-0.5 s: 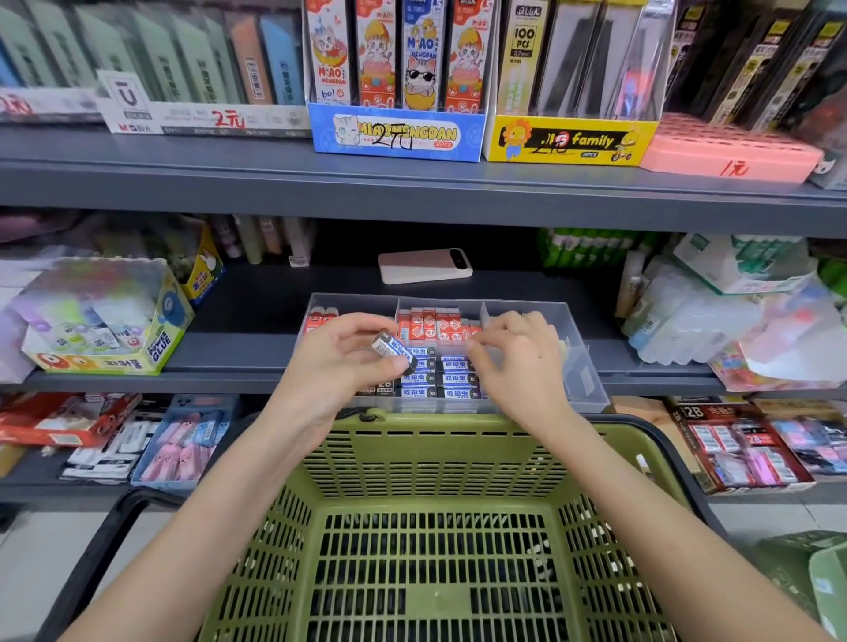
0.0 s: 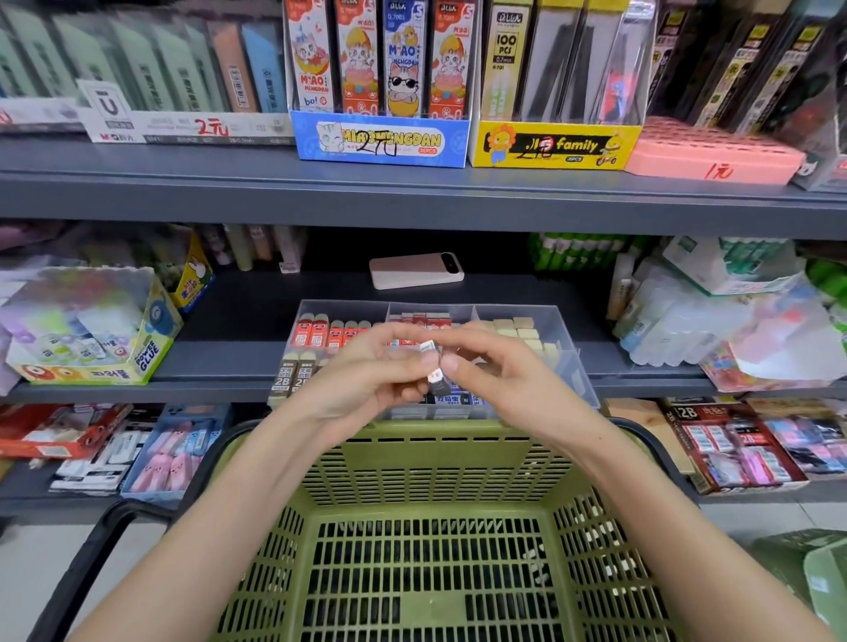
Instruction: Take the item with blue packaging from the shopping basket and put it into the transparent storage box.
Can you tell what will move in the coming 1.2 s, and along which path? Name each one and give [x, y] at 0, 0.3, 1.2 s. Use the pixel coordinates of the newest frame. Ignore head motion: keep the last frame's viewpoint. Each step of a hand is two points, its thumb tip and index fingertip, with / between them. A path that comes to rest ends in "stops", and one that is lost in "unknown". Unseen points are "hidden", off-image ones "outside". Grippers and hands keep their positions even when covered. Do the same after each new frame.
small eraser with blue and white wrapper: [431, 361] [470, 335] hidden
left hand: [439, 364]/[443, 339] [428, 359]/[428, 348] [438, 428]/[440, 388]
right hand: [434, 358]/[413, 334] [477, 319]/[492, 313] [472, 344]/[467, 351]

